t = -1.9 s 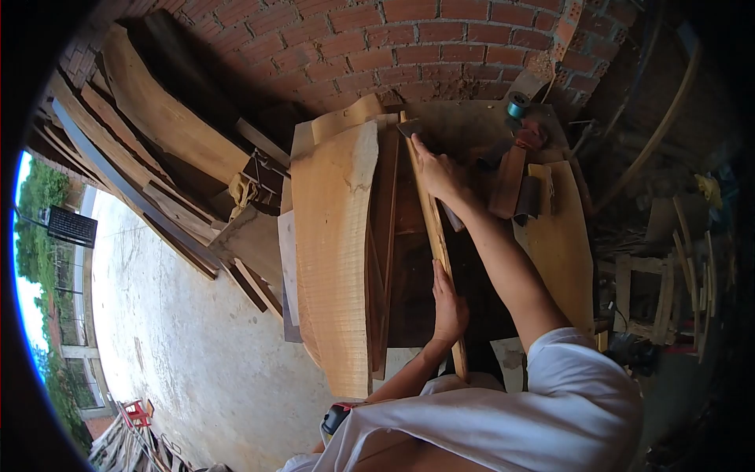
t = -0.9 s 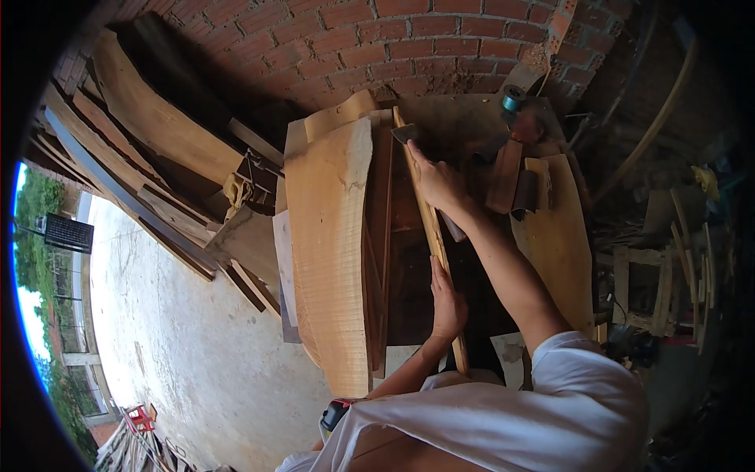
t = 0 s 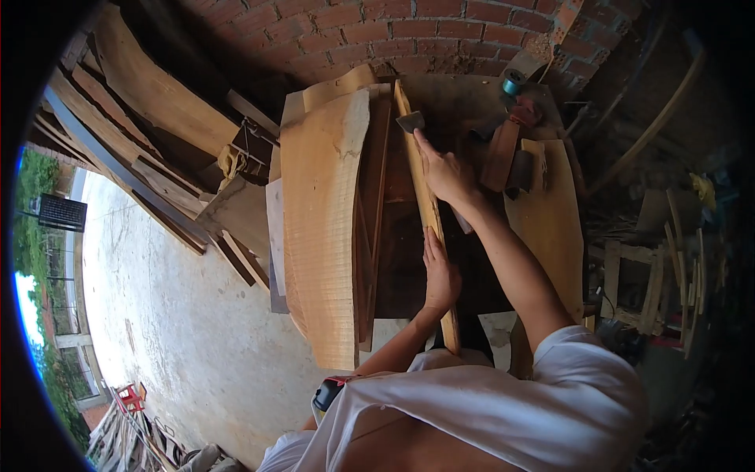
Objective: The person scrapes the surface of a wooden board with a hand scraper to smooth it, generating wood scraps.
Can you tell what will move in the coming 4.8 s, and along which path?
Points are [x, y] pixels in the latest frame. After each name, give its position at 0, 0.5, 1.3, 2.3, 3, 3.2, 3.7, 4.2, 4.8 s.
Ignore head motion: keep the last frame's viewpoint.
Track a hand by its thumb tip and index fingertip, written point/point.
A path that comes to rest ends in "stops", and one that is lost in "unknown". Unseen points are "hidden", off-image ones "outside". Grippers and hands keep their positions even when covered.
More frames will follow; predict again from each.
hand scraper with wooden handle: [412, 123] [407, 112] [407, 106] [406, 89] [405, 86] [404, 103] [404, 85] [402, 88] [404, 105]
right hand: [425, 156]/[421, 134] [416, 141]/[413, 119] [418, 129]/[413, 108] [417, 115]/[414, 96] [412, 109]/[411, 90] [412, 123]/[409, 103] [414, 107]/[411, 90] [417, 123]/[410, 95] [413, 131]/[409, 107]

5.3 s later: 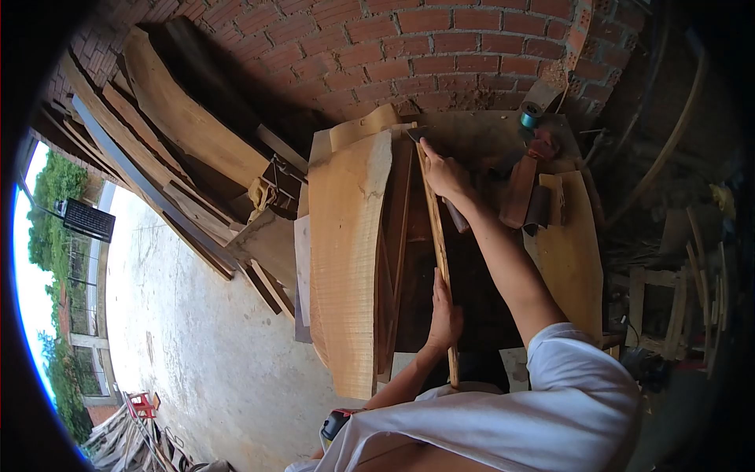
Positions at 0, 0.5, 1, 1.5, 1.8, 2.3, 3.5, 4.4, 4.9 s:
narrow wooden board: [439, 242] [440, 240] [440, 242] [439, 250] [438, 254] [439, 254] [431, 247] [433, 240] [433, 256]
hand scraper with wooden handle: [418, 135] [424, 125] [426, 145] [438, 183] [438, 236] [441, 232] [428, 209] [435, 198] [435, 244]
left hand: [453, 310]/[436, 271] [454, 309]/[437, 271] [454, 310]/[437, 271] [456, 307]/[437, 271] [457, 298]/[434, 267] [459, 292]/[435, 265] [445, 293]/[428, 257] [445, 289]/[427, 253] [445, 302]/[428, 268]
right hand: [428, 161]/[426, 141] [428, 149]/[428, 129] [437, 172]/[433, 151] [446, 216]/[446, 189] [452, 274]/[448, 242] [453, 269]/[450, 237] [440, 246]/[439, 215] [446, 230]/[442, 202] [448, 281]/[446, 251]

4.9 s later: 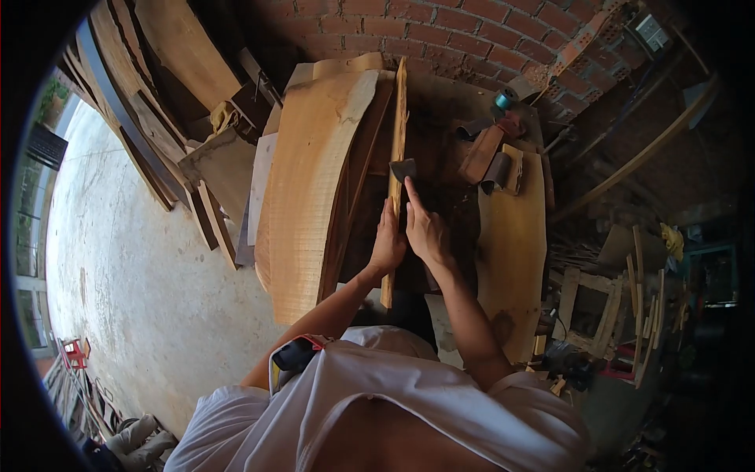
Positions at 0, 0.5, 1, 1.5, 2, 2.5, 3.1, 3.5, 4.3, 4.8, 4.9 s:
narrow wooden board: [395, 186] [392, 180] [395, 174] [398, 173] [397, 173] [393, 176] [396, 169] [399, 165] [399, 166] [399, 162] [398, 157]
hand scraper with wooden handle: [403, 170] [399, 195] [414, 182] [409, 128] [405, 132] [398, 147] [400, 139] [409, 131] [407, 139] [410, 114] [407, 108]
left hand: [399, 234]/[388, 197] [393, 262]/[382, 221] [400, 211]/[385, 176] [405, 212]/[390, 175] [407, 207]/[392, 177] [401, 198]/[386, 171] stops
right hand: [409, 208]/[413, 179] [409, 230]/[412, 201] [424, 211]/[426, 185] [411, 157]/[416, 135] [408, 162]/[412, 140] [406, 180]/[410, 156] [405, 172]/[410, 147] [411, 165]/[416, 141] [411, 168]/[416, 142] [412, 142]/[416, 119] [410, 136]/[415, 115]

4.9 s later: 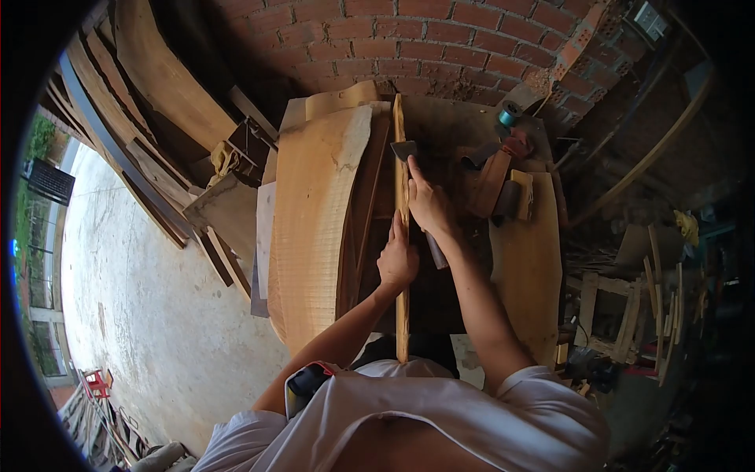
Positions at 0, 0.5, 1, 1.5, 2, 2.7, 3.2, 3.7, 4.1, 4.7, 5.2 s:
hand scraper with wooden handle: [405, 150] [409, 169] [410, 181] [416, 152] [404, 164] [410, 151] [416, 155] [410, 176] [411, 167] [417, 141] [409, 120]
right hand: [412, 182]/[414, 156] [415, 206]/[418, 176] [416, 210]/[419, 180] [423, 181]/[424, 158] [414, 201]/[416, 177] [417, 182]/[418, 158] [419, 186]/[422, 162] [418, 209]/[419, 181] [419, 195]/[420, 168] [421, 171]/[423, 149] [415, 144]/[417, 126]

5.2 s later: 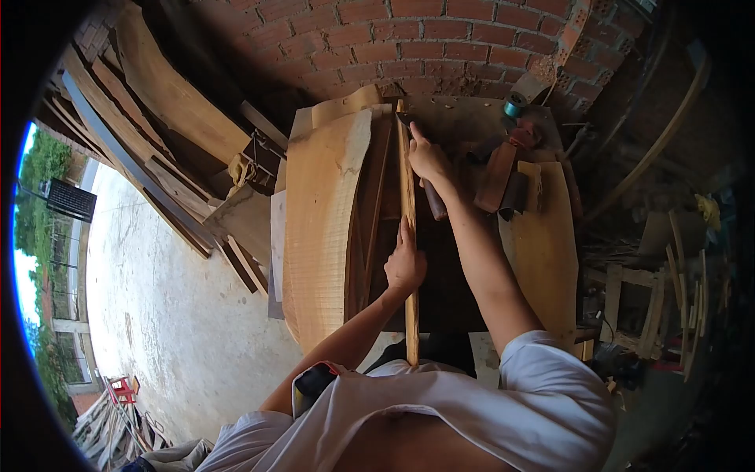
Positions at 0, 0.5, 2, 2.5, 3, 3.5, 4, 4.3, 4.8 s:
hand scraper with wooden handle: [406, 119] [407, 116] [404, 157] [405, 132] [408, 178] [413, 196] [409, 194] stops
right hand: [413, 143]/[415, 125] [411, 140]/[415, 118] [412, 184]/[411, 159] [414, 160]/[413, 137] [420, 211]/[419, 184] [424, 231]/[426, 204] [419, 229]/[420, 201] stops

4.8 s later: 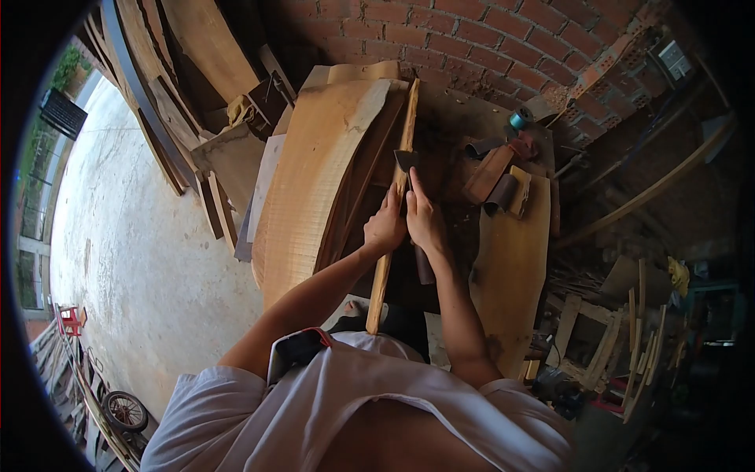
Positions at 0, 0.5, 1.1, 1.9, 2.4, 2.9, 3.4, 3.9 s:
narrow wooden board: [399, 185] [382, 205] [426, 300] [405, 218] [394, 211] [392, 203] [395, 197] [393, 194]
hand scraper with wooden handle: [407, 160] [448, 226] [428, 235] hidden hidden hidden [406, 221] [391, 231]
left hand: [403, 216]/[392, 184] [381, 216]/[381, 190] [450, 321]/[476, 316] [381, 280]/[384, 247] [393, 297]/[389, 254] [391, 279]/[381, 239] [396, 254]/[385, 219] [398, 253]/[384, 218]
right hand: [410, 192]/[416, 166] [441, 261]/[453, 237] [561, 347]/[574, 335] [401, 252]/[412, 262] [383, 245]/[396, 251] [433, 252]/[447, 235] [413, 248]/[425, 226] [400, 262]/[396, 231]

